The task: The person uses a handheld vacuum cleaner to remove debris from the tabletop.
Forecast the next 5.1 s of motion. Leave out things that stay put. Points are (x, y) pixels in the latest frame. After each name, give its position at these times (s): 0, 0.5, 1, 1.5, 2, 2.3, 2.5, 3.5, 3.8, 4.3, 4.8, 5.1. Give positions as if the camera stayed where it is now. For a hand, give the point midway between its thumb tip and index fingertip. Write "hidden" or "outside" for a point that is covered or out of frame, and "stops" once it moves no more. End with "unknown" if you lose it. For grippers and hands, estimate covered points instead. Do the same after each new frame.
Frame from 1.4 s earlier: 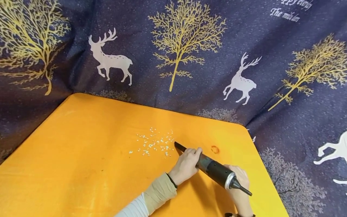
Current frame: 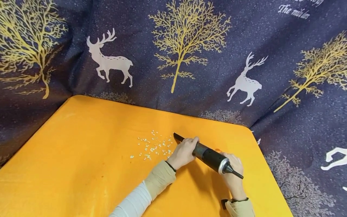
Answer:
black handheld vacuum cleaner: (208, 156) (209, 154) (214, 163) (205, 151) (203, 158) (199, 162) (198, 164) (189, 172) (188, 176) (190, 183) (193, 180) (196, 179)
left hand: (197, 150) (198, 149) (201, 157) (195, 147) (191, 154) (187, 158) (185, 160) (174, 169) (173, 172) (174, 179) (179, 175) (181, 174)
right hand: (220, 157) (221, 156) (226, 165) (217, 155) (216, 158) (213, 162) (212, 164) (202, 171) (201, 174) (204, 181) (208, 180) (211, 179)

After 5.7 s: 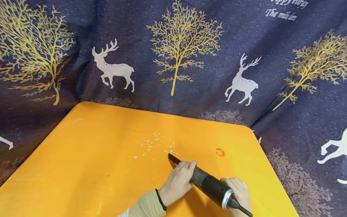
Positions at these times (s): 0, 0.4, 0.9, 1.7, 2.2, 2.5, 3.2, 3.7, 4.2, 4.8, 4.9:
black handheld vacuum cleaner: (208, 184) (211, 190) (215, 188) (211, 190) (215, 190) (214, 181) (204, 174) (202, 169) (207, 166) (204, 166) (202, 167)
left hand: (193, 177) (196, 182) (200, 180) (196, 182) (201, 181) (200, 174) (190, 169) (190, 163) (194, 161) (191, 161) (189, 161)
right hand: (222, 184) (224, 190) (228, 191) (224, 193) (228, 194) (229, 182) (217, 174) (215, 169) (220, 167) (217, 166) (216, 166)

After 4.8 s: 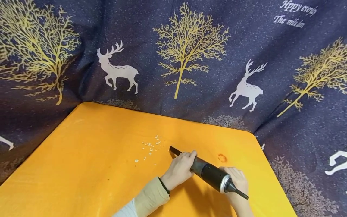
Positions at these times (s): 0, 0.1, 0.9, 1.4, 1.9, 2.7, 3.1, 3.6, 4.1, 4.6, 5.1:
black handheld vacuum cleaner: (208, 172) (205, 173) (210, 174) (205, 171) (196, 166) (191, 162) (190, 161) (189, 156) (187, 151) stops
left hand: (194, 166) (192, 167) (197, 169) (191, 165) (183, 161) (178, 158) (178, 156) (177, 152) stops
right hand: (221, 173) (220, 173) (223, 175) (217, 172) (208, 165) (203, 162) (202, 161) (201, 157) (199, 153) stops

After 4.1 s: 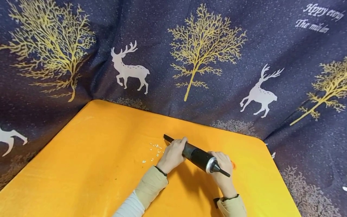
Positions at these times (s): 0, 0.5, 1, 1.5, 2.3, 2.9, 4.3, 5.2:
black handheld vacuum cleaner: (196, 156) (198, 155) (198, 157) (202, 157) (204, 157) (209, 165) (194, 165) (190, 167)
left hand: (185, 151) (187, 150) (186, 152) (191, 153) (193, 153) (196, 159) (181, 160) (176, 163)
right hand: (209, 158) (210, 156) (211, 158) (214, 159) (216, 159) (221, 166) (206, 165) (202, 166)

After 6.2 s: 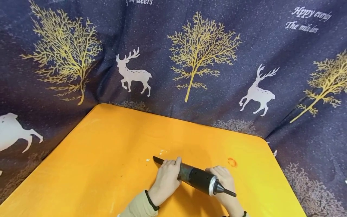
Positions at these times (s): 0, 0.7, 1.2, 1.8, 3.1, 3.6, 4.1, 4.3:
black handheld vacuum cleaner: (194, 177) (189, 177) (197, 174) (198, 172) (204, 168) (201, 168) (199, 168) (203, 172)
left hand: (180, 173) (175, 173) (183, 169) (185, 167) (191, 162) (188, 163) (186, 163) (188, 167)
right hand: (206, 174) (202, 174) (210, 172) (212, 171) (217, 168) (215, 168) (213, 168) (215, 171)

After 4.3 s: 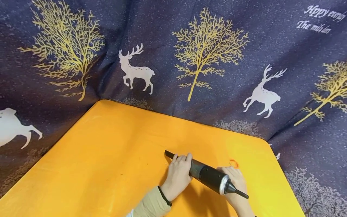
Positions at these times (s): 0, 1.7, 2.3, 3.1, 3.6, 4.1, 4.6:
black handheld vacuum cleaner: (205, 174) (232, 204) (216, 174) (208, 162) (212, 165) (217, 162) (218, 166)
left hand: (190, 168) (216, 196) (200, 166) (194, 154) (197, 154) (202, 157) (205, 157)
right hand: (218, 174) (247, 212) (229, 178) (219, 164) (224, 167) unknown

